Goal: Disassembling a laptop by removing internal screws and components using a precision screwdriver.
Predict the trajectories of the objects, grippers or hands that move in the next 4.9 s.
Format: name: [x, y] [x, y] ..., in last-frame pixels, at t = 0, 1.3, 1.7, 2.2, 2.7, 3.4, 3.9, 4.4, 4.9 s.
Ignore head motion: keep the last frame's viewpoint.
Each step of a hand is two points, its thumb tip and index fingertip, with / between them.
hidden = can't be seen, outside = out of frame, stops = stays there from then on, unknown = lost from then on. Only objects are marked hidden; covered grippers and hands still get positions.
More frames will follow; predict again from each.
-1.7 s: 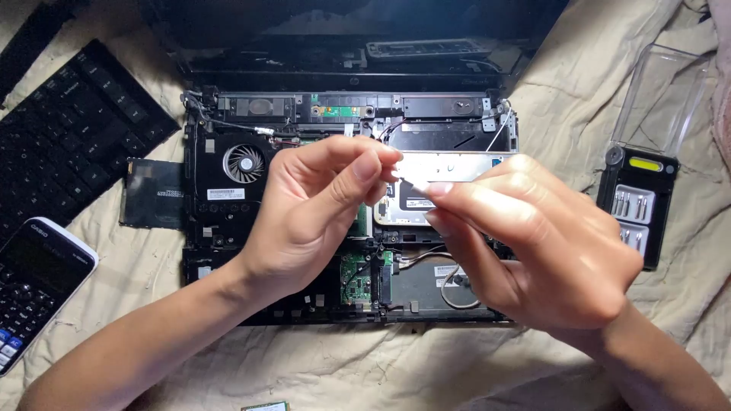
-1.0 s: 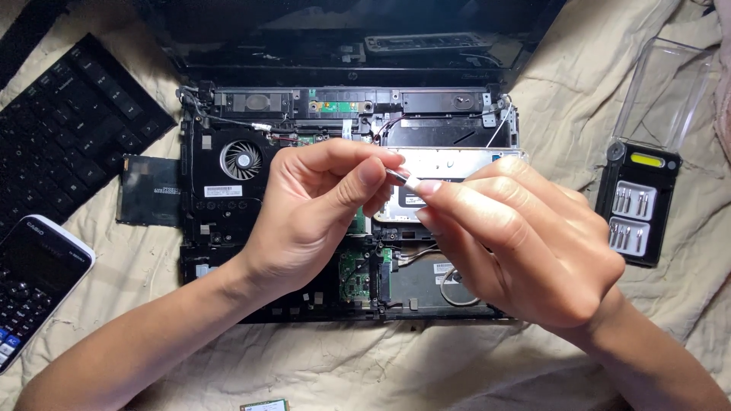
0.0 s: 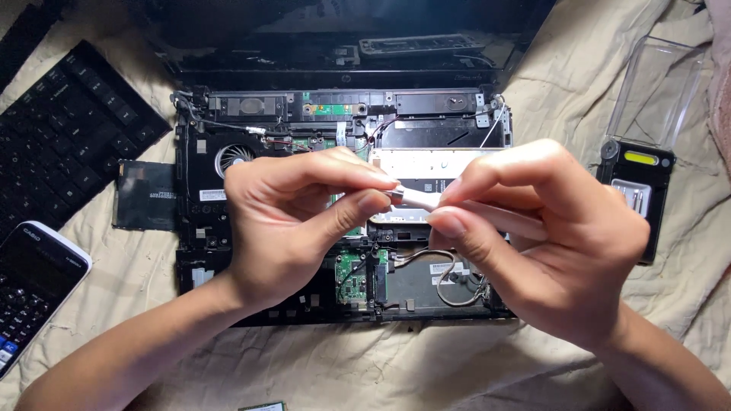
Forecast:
white precision screwdriver: [474, 213] [400, 211] [396, 212] [393, 216] [382, 221] hidden hidden hidden hidden
silver Samsung phone frame: [441, 185] [441, 185] [441, 185] [441, 185] [436, 179] [446, 163] [444, 170] [440, 163] [433, 169]
left hand: [384, 202]/[384, 186] [358, 209]/[375, 178] [361, 215]/[377, 188] [388, 224]/[379, 214] [391, 245]/[397, 221] [386, 239]/[396, 228] [376, 221]/[398, 208] [383, 238]/[388, 213] [377, 216]/[394, 223]
right hand: [440, 216]/[465, 189] [374, 221]/[386, 216] [372, 222]/[385, 214] [362, 228]/[403, 218] [380, 226]/[429, 241] [377, 212]/[407, 214] [410, 228]/[393, 199] [372, 211]/[415, 230] [399, 211]/[405, 216]

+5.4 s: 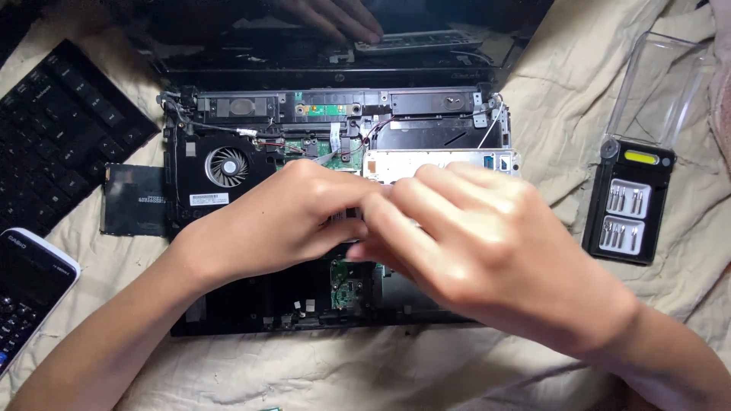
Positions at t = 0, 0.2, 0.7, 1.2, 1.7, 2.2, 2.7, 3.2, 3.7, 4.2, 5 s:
white precision screwdriver: hidden hidden hidden hidden hidden hidden hidden hidden [508, 136] [568, 98] [482, 91]
silver Samsung phone frame: [441, 166] [443, 177] [449, 168] [449, 190] [451, 189] [453, 184] [459, 196] [460, 205] [456, 204] [466, 185] [479, 171]
left hand: [361, 225]/[364, 227] [376, 218]/[348, 234] [388, 246]/[372, 225] [375, 228]/[405, 206] [382, 232]/[384, 217] [383, 244]/[397, 214] [368, 224]/[385, 216] [378, 227]/[395, 218] [389, 233]/[405, 214] [385, 227]/[413, 193] [394, 192]/[411, 172]
right hand: [348, 241]/[389, 222] [397, 218]/[405, 235] [355, 231]/[410, 232] [394, 221]/[404, 254] [375, 215]/[408, 253] [384, 221]/[413, 252] [411, 223]/[403, 250] [382, 209]/[410, 245] [474, 139]/[507, 143] [558, 19]/[534, 40] [479, 98]/[476, 98]

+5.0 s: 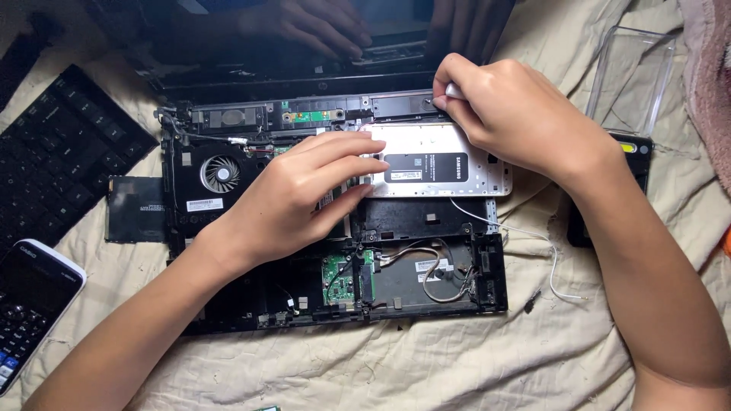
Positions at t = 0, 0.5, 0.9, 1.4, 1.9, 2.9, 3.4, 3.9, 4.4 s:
white precision screwdriver: [452, 91] [450, 89] [453, 86] [439, 104] [422, 125] [454, 115] [474, 109] [447, 149] [376, 170]
silver Samsung phone frame: [436, 161] [437, 163] [433, 163] [433, 163] [407, 167] stops
left hand: [370, 189]/[383, 169] [368, 190]/[385, 168] [370, 190]/[383, 171] [371, 190]/[384, 171] [371, 171]/[369, 157] [338, 155]/[340, 149] [324, 122]/[327, 123] [330, 126]/[318, 134] [326, 138]/[341, 144]
right hand: [450, 98]/[448, 98] [449, 99]/[452, 93] [448, 95]/[449, 91] [457, 103]/[452, 95] [405, 139]/[406, 141] [386, 173]/[344, 161] [437, 114]/[421, 135] [400, 168]/[433, 152] [384, 190]/[392, 168]

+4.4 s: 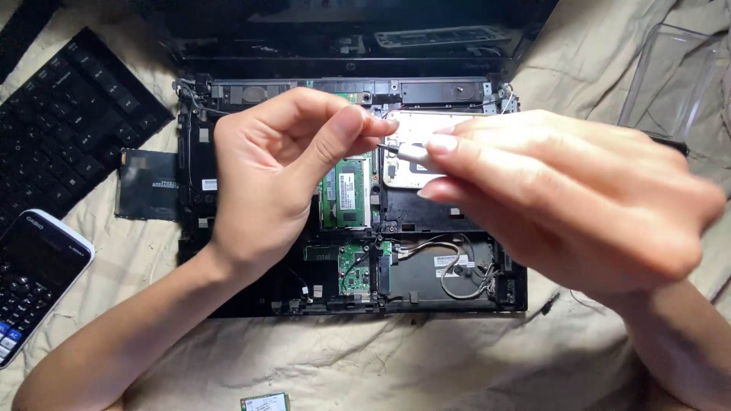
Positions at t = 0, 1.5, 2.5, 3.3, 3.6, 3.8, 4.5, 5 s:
white precision screwdriver: [418, 154] [400, 153] [395, 148] [398, 147] [396, 140] [481, 140] [443, 159] [442, 159]
left hand: [360, 118]/[373, 126] [333, 138]/[344, 130] [335, 128]/[353, 130] [345, 126]/[356, 128] [348, 123]/[356, 124] [364, 165]/[312, 13] [368, 122]/[378, 82] [369, 124]/[381, 87]
right hand: [425, 176]/[435, 153] [414, 182]/[427, 144] [422, 170]/[428, 134] [415, 169]/[426, 138] [401, 165]/[413, 134] [421, 134]/[455, 117] [424, 169]/[445, 171] [425, 171]/[449, 174]

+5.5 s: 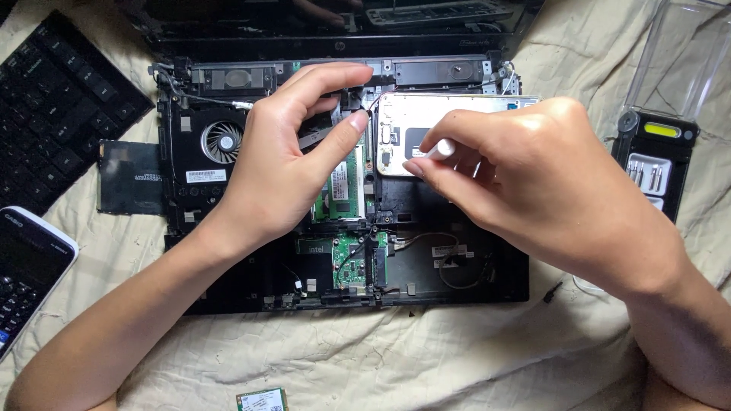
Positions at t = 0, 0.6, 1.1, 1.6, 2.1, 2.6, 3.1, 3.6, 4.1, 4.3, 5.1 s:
white precision screwdriver: [440, 150] [440, 150] [432, 163] hidden hidden hidden hidden hidden hidden hidden hidden
silver Samsung phone frame: [440, 131] [440, 131] [461, 126] [490, 113] [474, 110] [478, 109] [478, 114] [464, 114] [459, 116] [463, 113] [479, 135]
left hand: [362, 115]/[374, 76] [365, 118]/[377, 78] [415, 197]/[431, 151] [433, 164]/[445, 149] [421, 166]/[434, 150] [427, 166]/[447, 120] [426, 168]/[435, 149] [419, 159]/[420, 162] [441, 198]/[441, 150] [424, 166]/[422, 165] [422, 174]/[407, 179]
right hand: [421, 162]/[438, 161] [423, 162]/[438, 160] [382, 172]/[424, 152] [422, 174]/[437, 151] [398, 147]/[461, 163] [477, 137]/[462, 147] [437, 163]/[451, 169] [395, 159]/[470, 175] [412, 159]/[461, 164] [409, 157]/[456, 162] [454, 183]/[445, 198]

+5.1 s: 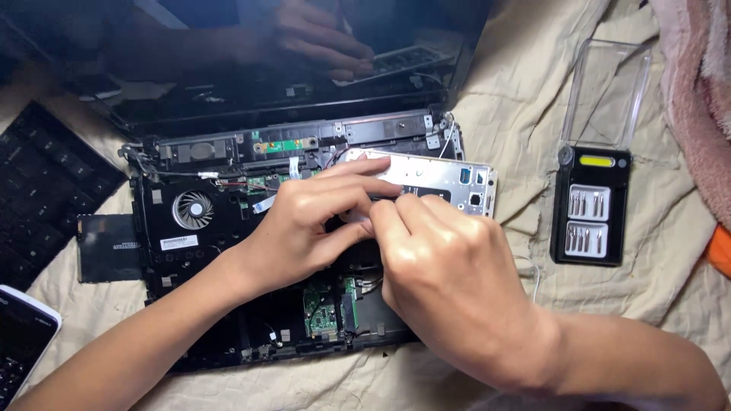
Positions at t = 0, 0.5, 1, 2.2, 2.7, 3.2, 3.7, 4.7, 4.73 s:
white precision screwdriver: hidden hidden hidden [462, 84] [433, 112] [433, 117] [436, 100] [406, 173] [407, 172]
silver Samsung phone frame: [420, 185] [415, 177] [409, 189] [401, 182] [399, 185] [402, 188] [391, 204] stops
left hand: [377, 220]/[364, 226] [377, 222]/[390, 195] [365, 228]/[377, 153] [371, 189]/[358, 136] [359, 180]/[356, 143] [356, 177]/[357, 140] [339, 165]/[354, 137] [349, 193]/[336, 178] [346, 185]/[332, 172]
right hand: [404, 229]/[397, 243] [401, 231]/[397, 238] [372, 220]/[388, 238] [440, 96]/[452, 110] [420, 123]/[417, 119] [422, 126]/[415, 119] [432, 107]/[434, 104] [356, 186]/[343, 183] [357, 184]/[354, 194]

